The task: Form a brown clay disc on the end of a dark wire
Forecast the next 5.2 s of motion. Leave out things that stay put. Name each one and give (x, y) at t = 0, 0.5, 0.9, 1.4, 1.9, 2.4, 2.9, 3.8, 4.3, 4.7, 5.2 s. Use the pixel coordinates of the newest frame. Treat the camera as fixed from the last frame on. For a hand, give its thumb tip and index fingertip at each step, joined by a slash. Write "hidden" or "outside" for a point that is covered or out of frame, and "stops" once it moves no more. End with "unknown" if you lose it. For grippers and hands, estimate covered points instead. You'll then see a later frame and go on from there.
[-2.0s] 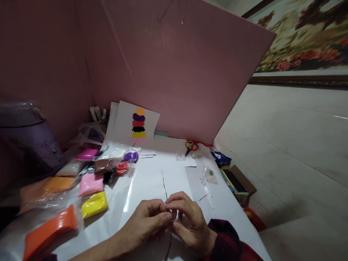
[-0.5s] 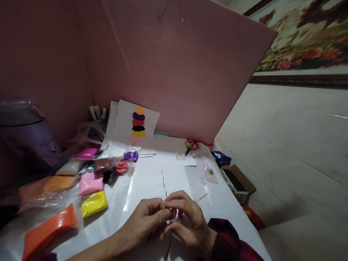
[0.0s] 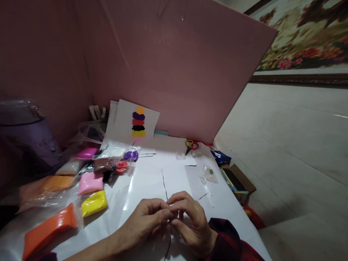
left hand: (172, 208)/(169, 221) (172, 206)/(168, 224) (172, 204)/(170, 220) (172, 209)/(169, 219) (171, 205)/(169, 220) (171, 203)/(169, 220) (171, 205)/(169, 219) (172, 202)/(170, 215) (172, 203)/(170, 207) (172, 201)/(169, 215) (171, 201)/(168, 219)
right hand: (172, 221)/(168, 213) (169, 224)/(168, 211) (173, 220)/(169, 210) (168, 224)/(169, 210) (170, 222)/(169, 212) (170, 222)/(169, 210) (168, 223)/(169, 209) (174, 198)/(173, 204) (175, 202)/(173, 201) (170, 213)/(171, 208) (170, 215)/(170, 207)

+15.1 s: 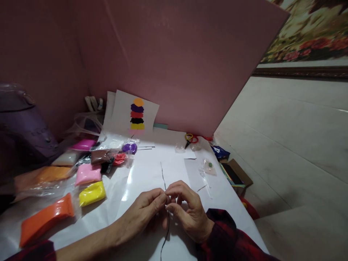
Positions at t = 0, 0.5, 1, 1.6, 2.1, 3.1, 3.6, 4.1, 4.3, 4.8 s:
left hand: (169, 192)/(167, 211) (169, 192)/(167, 211) (169, 191)/(166, 213) (168, 193)/(165, 218) (168, 192)/(165, 221) (169, 193)/(165, 220) (169, 193)/(165, 220) (170, 192)/(165, 217) (168, 189)/(164, 218) (167, 189)/(165, 209)

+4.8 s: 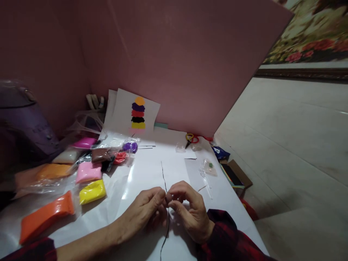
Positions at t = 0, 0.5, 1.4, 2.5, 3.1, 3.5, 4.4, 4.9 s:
small brown clay piece: (169, 197) (170, 157) (161, 162) stops
right hand: (172, 201)/(169, 197) (170, 155)/(173, 158) (163, 160)/(162, 161) (166, 160)/(161, 158) (167, 166)/(158, 160) (165, 166)/(157, 161) (166, 167)/(157, 165) (164, 167)/(158, 165)

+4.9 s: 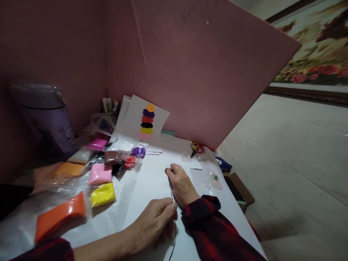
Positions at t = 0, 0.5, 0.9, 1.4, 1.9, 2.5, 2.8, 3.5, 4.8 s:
left hand: (181, 198)/(176, 219) (180, 199)/(176, 220) (181, 199)/(175, 219) (181, 199)/(176, 220) (181, 201)/(175, 220) (173, 196)/(169, 211) (169, 188)/(164, 207) (158, 204)/(168, 200) (161, 205)/(168, 207)
right hand: (171, 175)/(165, 173) (173, 175)/(165, 172) (181, 177)/(168, 171) (172, 174)/(164, 172) (181, 170)/(174, 164) (191, 184)/(189, 190) (189, 186)/(186, 193) (184, 189)/(177, 181) (179, 191)/(181, 201)

